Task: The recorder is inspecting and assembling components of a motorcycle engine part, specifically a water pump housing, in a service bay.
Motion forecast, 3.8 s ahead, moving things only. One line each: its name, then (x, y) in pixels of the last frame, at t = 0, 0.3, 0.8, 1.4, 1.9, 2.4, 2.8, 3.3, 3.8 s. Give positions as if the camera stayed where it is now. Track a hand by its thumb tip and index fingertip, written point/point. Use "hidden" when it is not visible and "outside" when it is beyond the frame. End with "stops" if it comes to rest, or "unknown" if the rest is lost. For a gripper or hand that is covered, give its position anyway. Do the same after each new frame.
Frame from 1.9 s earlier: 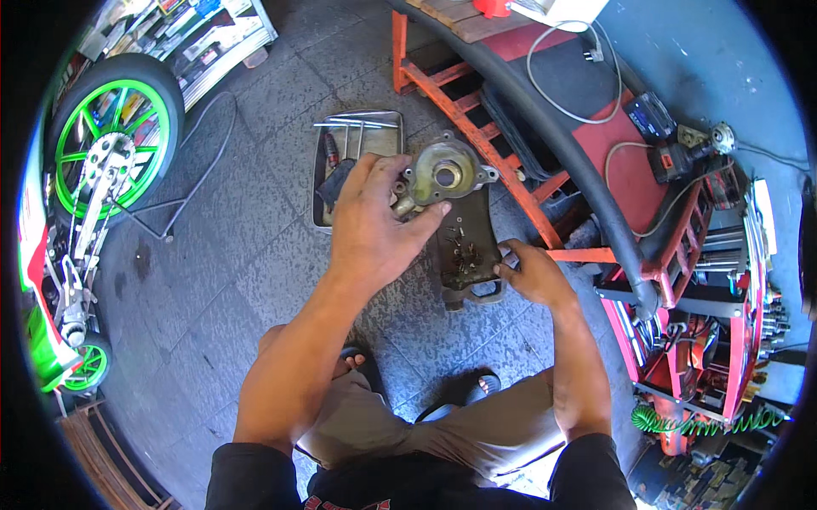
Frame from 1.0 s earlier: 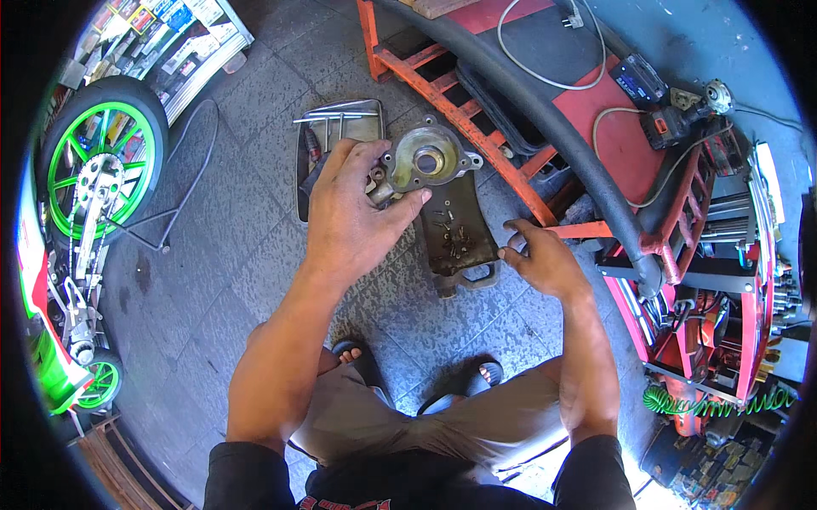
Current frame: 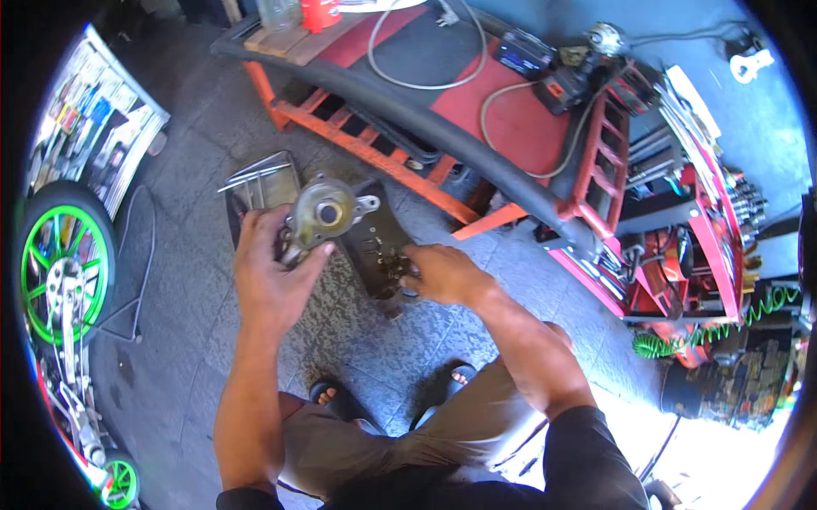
metal water pump housing: (325, 213) (320, 212) (322, 208) (328, 215) (325, 213) (246, 228) (264, 329) (248, 392) (248, 378)
left hand: (326, 250)/(295, 211) (318, 248)/(284, 212) (320, 243)/(289, 208) (328, 252)/(292, 212) (326, 251)/(289, 210) (244, 275)/(205, 229) (266, 347)/(247, 333) (257, 403)/(237, 399) (259, 392)/(239, 386)
right hand: (408, 282)/(411, 262) (409, 278)/(410, 255) (415, 279)/(416, 257) (414, 286)/(409, 258) (412, 284)/(407, 257) (506, 324)/(498, 301) (520, 196)/(519, 191) (494, 159)/(497, 151) (477, 140)/(483, 129)

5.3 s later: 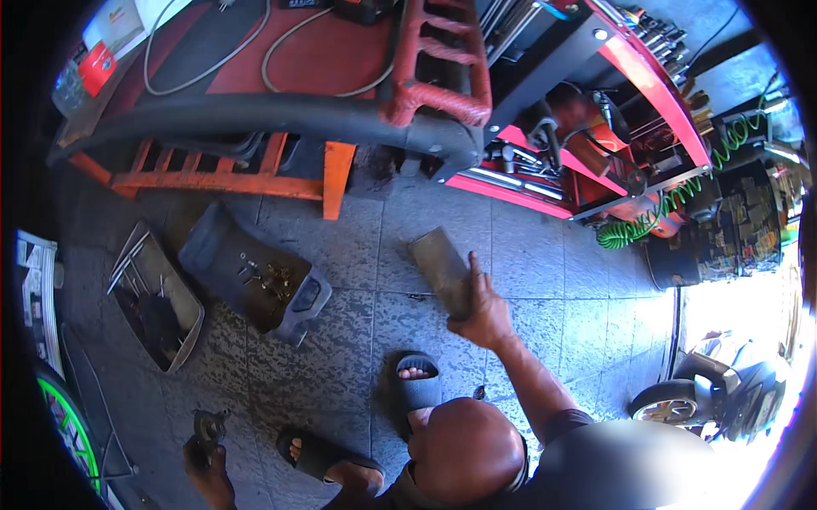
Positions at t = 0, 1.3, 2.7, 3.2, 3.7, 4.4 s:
metal water pump housing: (208, 431) (462, 301) (456, 304) stops
rectangular metal block: (442, 270) (447, 286) stops
metal tray of tools: (156, 297) (156, 297) (156, 297) (156, 305) (207, 341) (202, 348)
black rag: (157, 319) (157, 319) (157, 319) (157, 319) (209, 352) (193, 368)
left hand: (219, 450)/(202, 435) (471, 320)/(443, 301) (328, 376)/(319, 365) (214, 341)/(189, 332) (215, 365)/(199, 364) (170, 370)/(179, 355)
right hand: (455, 323)/(482, 255) (485, 307)/(499, 282) (486, 285)/(504, 250) (423, 321)/(421, 279) (388, 343)/(367, 313) (216, 366)/(212, 330)

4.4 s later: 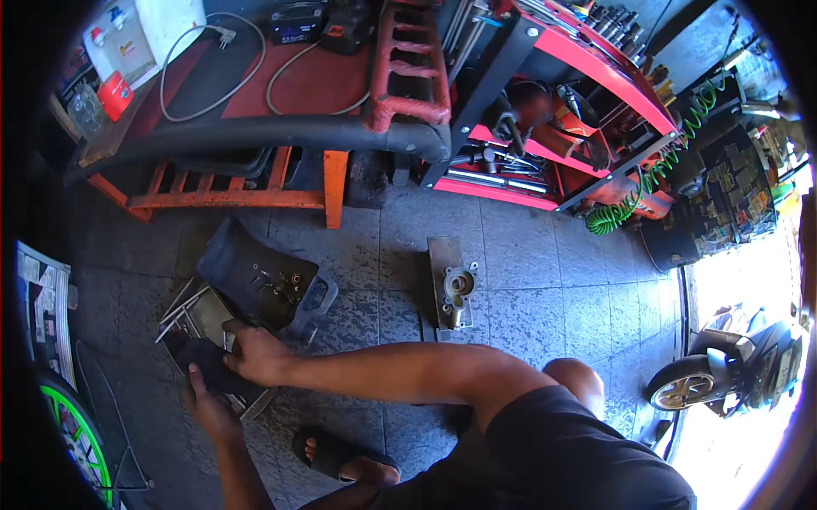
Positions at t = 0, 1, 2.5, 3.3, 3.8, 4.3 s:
black rag: (211, 366) hidden hidden (244, 369) stops
steel socket: hidden hidden hidden (480, 297) (471, 282) (466, 283)
left hand: (189, 364)/(198, 354) (382, 366)/(376, 362) (268, 392)/(246, 389) (455, 305)/(457, 290) (436, 333)/(437, 329) (429, 333)/(428, 328)
right hand: (233, 356)/(230, 326) (499, 254)/(493, 233) (593, 26)/(589, 7) (495, 301)/(485, 263) (478, 289)/(474, 258) (474, 291)/(466, 260)

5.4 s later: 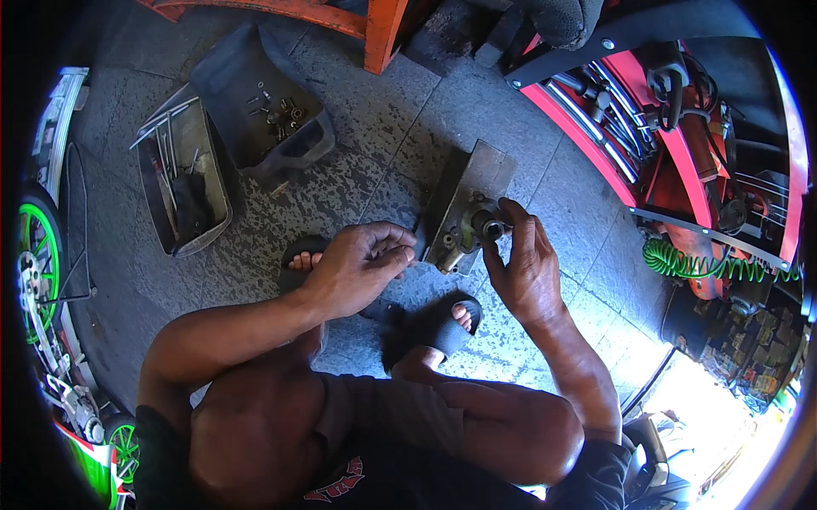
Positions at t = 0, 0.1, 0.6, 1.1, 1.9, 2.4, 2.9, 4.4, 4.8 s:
steel socket: (492, 228) (492, 228) (493, 228) (511, 252) (482, 287) (477, 283) (476, 290) (474, 273) (473, 272)
left hand: (406, 252)/(410, 247) (406, 253)/(409, 247) (405, 251)/(409, 245) (444, 266)/(447, 229) (477, 319)/(489, 263) (474, 309)/(477, 271) (465, 288)/(480, 272) (469, 310)/(471, 253) (460, 259)/(459, 259)
right hand: (492, 241)/(507, 199) (491, 241)/(505, 200) (495, 242)/(510, 200) (542, 259)/(522, 209) (513, 277)/(489, 227) (501, 285)/(493, 226) (504, 291)/(487, 229) (508, 279)/(494, 229) (481, 295)/(513, 239)

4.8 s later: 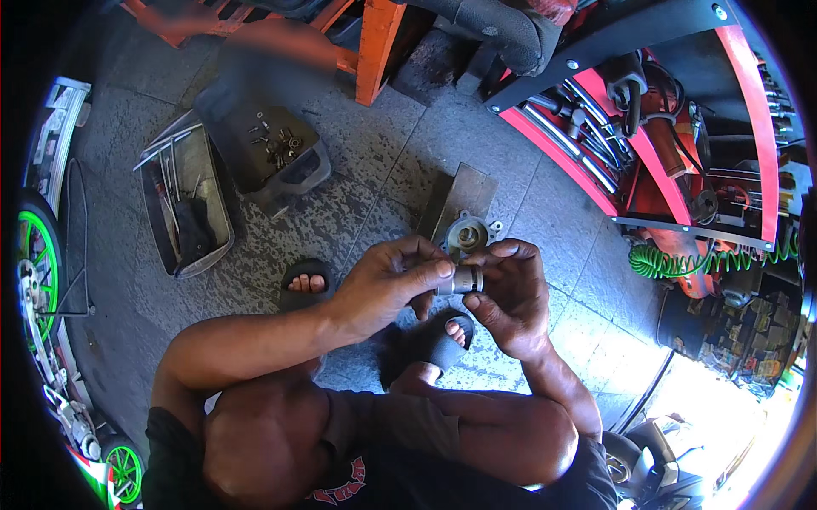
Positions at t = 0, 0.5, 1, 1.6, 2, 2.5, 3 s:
steel socket: (460, 279) (439, 280) (445, 276) (441, 269) (441, 276) hidden hidden
left hand: (447, 267)/(447, 269) (419, 251)/(430, 260) (429, 246)/(431, 259) (434, 272)/(447, 237) (436, 281)/(445, 243) (380, 267)/(379, 222) (351, 230)/(350, 191)
right hand: (469, 300)/(494, 248) (450, 303)/(474, 261) (454, 298)/(481, 253) (443, 310)/(488, 245) (451, 298)/(488, 247) (423, 280)/(452, 214) (416, 261)/(457, 191)

